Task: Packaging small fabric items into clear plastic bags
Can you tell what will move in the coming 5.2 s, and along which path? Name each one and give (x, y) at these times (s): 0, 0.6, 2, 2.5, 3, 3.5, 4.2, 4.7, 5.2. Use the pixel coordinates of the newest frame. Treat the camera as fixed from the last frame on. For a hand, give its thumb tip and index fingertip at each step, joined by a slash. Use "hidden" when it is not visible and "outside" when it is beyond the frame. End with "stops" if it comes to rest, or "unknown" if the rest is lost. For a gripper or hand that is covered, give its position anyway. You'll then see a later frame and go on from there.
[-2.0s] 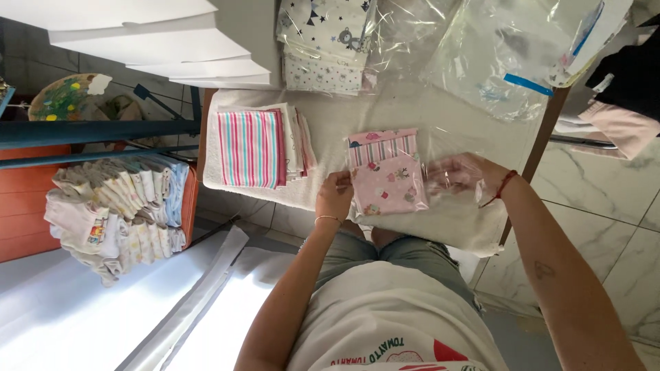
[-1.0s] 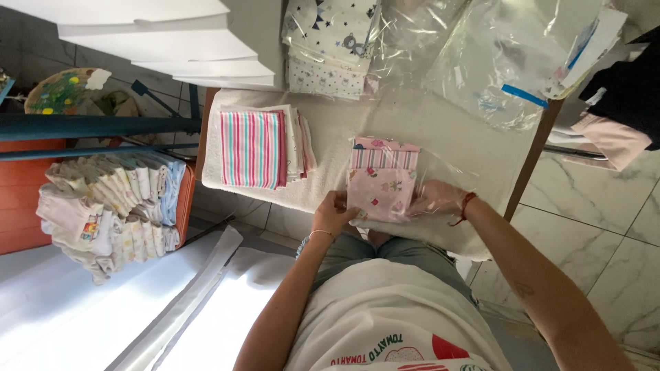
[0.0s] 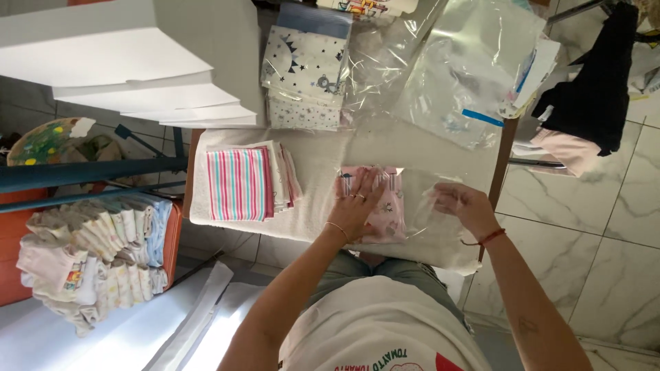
clear bag of pink printed cloths: (375, 204) (371, 208) (366, 211) (370, 210) (369, 210) (380, 206) (383, 210) (379, 208) (369, 186)
left hand: (377, 231)/(384, 181) (360, 173)/(352, 169) (357, 172)/(353, 170) (359, 170)/(354, 167) (358, 171)/(353, 167) (395, 228)/(390, 190) (412, 210)/(409, 176) (356, 175)/(348, 166) (337, 173)/(337, 159)
right hand: (438, 199)/(435, 185) (399, 188)/(393, 170) (411, 227)/(394, 204) (386, 186)/(381, 180) (380, 203)/(381, 195) (410, 207)/(413, 197) (480, 238)/(475, 232) (459, 165)/(467, 164) (431, 190)/(437, 192)

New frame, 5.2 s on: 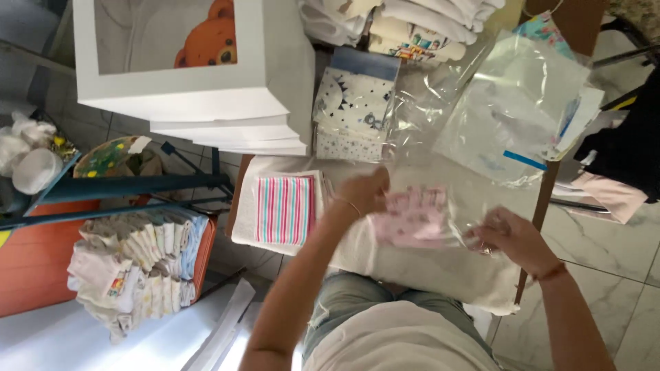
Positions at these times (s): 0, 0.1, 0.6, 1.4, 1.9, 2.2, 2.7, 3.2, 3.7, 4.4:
clear bag of pink printed cloths: (410, 216) (391, 182) (360, 91) (357, 97) stops
pink and teal striped cloth: (284, 209) (284, 209) (284, 209) (283, 205) (273, 195) (276, 203) (381, 210) (420, 230) (417, 234) (474, 247)
plain maroon cloth: hidden hidden hidden hidden (285, 199) (281, 208) (391, 219) (450, 238) (447, 239) (419, 235)
white cloth with pink prints: hidden hidden hidden hidden (307, 202) (313, 198) (427, 237) (452, 223) stops
left hand: (382, 203)/(383, 190) (368, 156)/(368, 151) (389, 173)/(373, 127) (309, 223)/(296, 217) (277, 223)/(276, 220) (280, 235)/(282, 232) (383, 232)/(383, 228) (429, 248)/(424, 241) (409, 237)/(394, 226) (410, 232)/(397, 226)
right hand: (476, 226)/(481, 228) (464, 190)/(467, 188) (445, 121)/(462, 105) (316, 225)/(309, 209) (304, 215)/(306, 206) (300, 217)/(305, 208) (449, 247)/(447, 227) (451, 237)/(452, 236) (447, 246)/(447, 242) (489, 255)/(494, 253)

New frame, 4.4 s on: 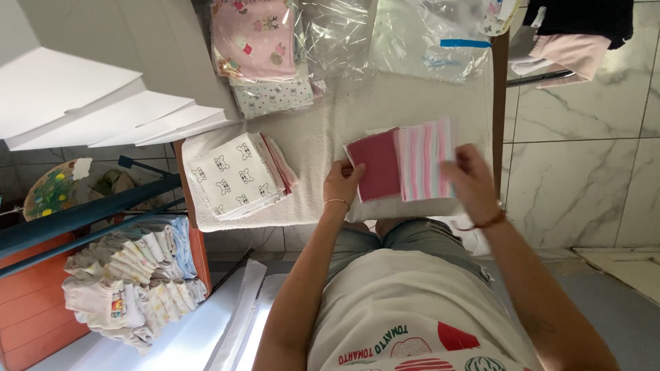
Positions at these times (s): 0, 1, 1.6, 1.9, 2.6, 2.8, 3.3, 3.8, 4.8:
pink and teal striped cloth: (425, 160) (313, 162) stops
plain maroon cloth: (374, 166) (352, 167) (352, 164) (351, 162) (330, 159) stops
white cloth with pink prints: (411, 142) (411, 142) (404, 158) (421, 154) (366, 160) (364, 159) (364, 161) (367, 160) (365, 155)
left hand: (364, 166)/(352, 165) (329, 177)/(319, 160) (335, 184)/(327, 171) (333, 181)/(329, 167) (342, 179)/(333, 172) (344, 169)/(336, 165) (340, 162)/(333, 164) (351, 168)/(339, 169) (369, 202)/(354, 161)
right hand: (439, 163)/(444, 159) (360, 165)/(370, 149) (400, 158)/(419, 152) (425, 150)/(431, 140) (377, 151)/(382, 138) (384, 147)/(388, 140) (385, 147)/(389, 142) (388, 147)/(392, 145) (460, 109)/(457, 100)

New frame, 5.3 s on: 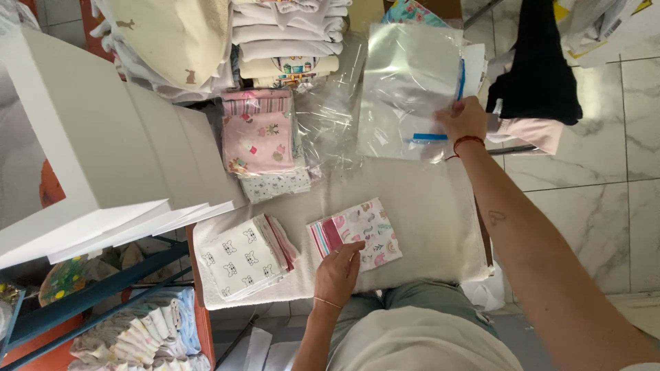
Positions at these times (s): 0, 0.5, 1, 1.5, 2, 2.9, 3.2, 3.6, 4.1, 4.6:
clear plastic bag: (410, 91) (412, 89) (448, 128) (384, 217) (351, 240) (342, 256) (345, 251) (348, 243) (353, 233) (302, 303)
left hand: (355, 254)/(362, 245) (358, 246)/(366, 238) (432, 248)/(390, 194) (385, 266)/(378, 260) (382, 278)/(366, 265) (374, 262)/(366, 263) unknown
right hand: (437, 112)/(454, 109) (457, 101)/(463, 109) (440, 146)/(441, 159) (420, 210)/(415, 219) (372, 273)/(375, 251) (379, 291)/(370, 286) unknown

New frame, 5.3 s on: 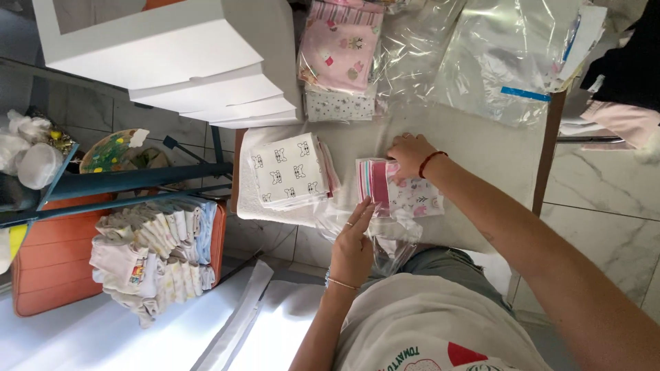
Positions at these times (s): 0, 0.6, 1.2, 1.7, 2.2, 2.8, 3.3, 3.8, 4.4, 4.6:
pink and teal striped cloth: (364, 180) (553, 101) (506, 151) (491, 159) (518, 155) (548, 160) (565, 164) (571, 137) (532, 131) (535, 115)
plain maroon cloth: (379, 184) (535, 121) (487, 169) (470, 174) (497, 177) (524, 182) (537, 192) (548, 155) (506, 148) (517, 135)
white cloth with pink prints: (415, 192) (513, 158) (468, 202) (458, 203) (472, 212) (490, 214) (495, 215) (503, 181) (479, 181) (484, 170)
clear plastic bag: (366, 229) (419, 179) (396, 184) (400, 180) (424, 161) (447, 162) (469, 172) (497, 159) (501, 186) (507, 169)
left hand: (362, 241)/(376, 206) (407, 195)/(415, 159) (430, 186)/(441, 151) (424, 181)/(444, 147) (455, 178)/(485, 136) (482, 207)/(528, 152) (506, 225)/(545, 164) (499, 222)/(540, 171) (536, 253)/(598, 201) (564, 267)/(653, 249)
right hand: (396, 186)/(394, 160) (527, 149)/(524, 140) (475, 197)/(473, 180) (462, 205)/(461, 188) (468, 200)/(465, 183) (486, 201)/(484, 180) (500, 208)/(493, 189) (531, 185)/(516, 172) (496, 178)/(482, 156) (518, 178)/(505, 159)

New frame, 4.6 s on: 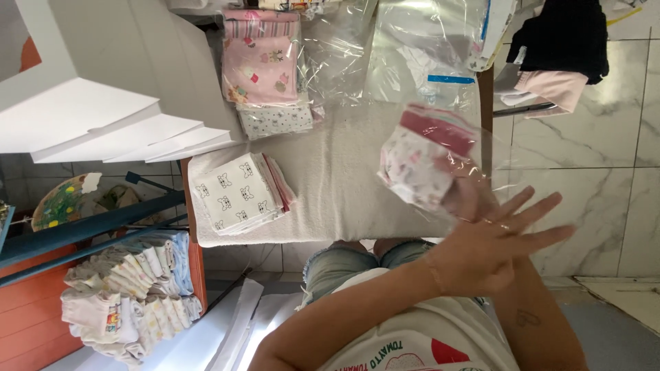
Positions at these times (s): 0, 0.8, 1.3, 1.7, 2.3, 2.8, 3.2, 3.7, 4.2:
pink and teal striped cloth: (441, 115) (445, 113) (447, 112) (437, 123) (434, 122) (431, 122) (429, 122) (421, 125) (431, 134)
plain maroon cloth: (437, 133) (450, 137) (445, 130) (430, 140) (432, 129) (428, 143) (424, 140) (415, 142) (414, 143)
white cloth with pink prints: (419, 169) (419, 166) (412, 163) (401, 169) (406, 161) (396, 171) (392, 169) (384, 171) (399, 152)
clear plastic bag: (438, 165) (439, 166) (428, 165) (421, 168) (433, 166) (416, 172) (415, 171) (407, 171) (435, 154)
left hand: (500, 254)/(564, 231) (440, 188)/(422, 180) (374, 162)/(371, 165) (372, 166)/(373, 171) (436, 200)/(414, 185) (363, 165)/(361, 163) (348, 161)/(358, 161) (347, 166)/(352, 168) (366, 179)/(371, 179)
right hand: (454, 170)/(442, 152) (443, 161)/(430, 149) (444, 166)/(430, 147) (428, 158)/(410, 155) (428, 151)/(425, 147) (414, 164)/(401, 164) (413, 170)/(399, 158) (414, 177)/(401, 164) (410, 176)/(402, 151)

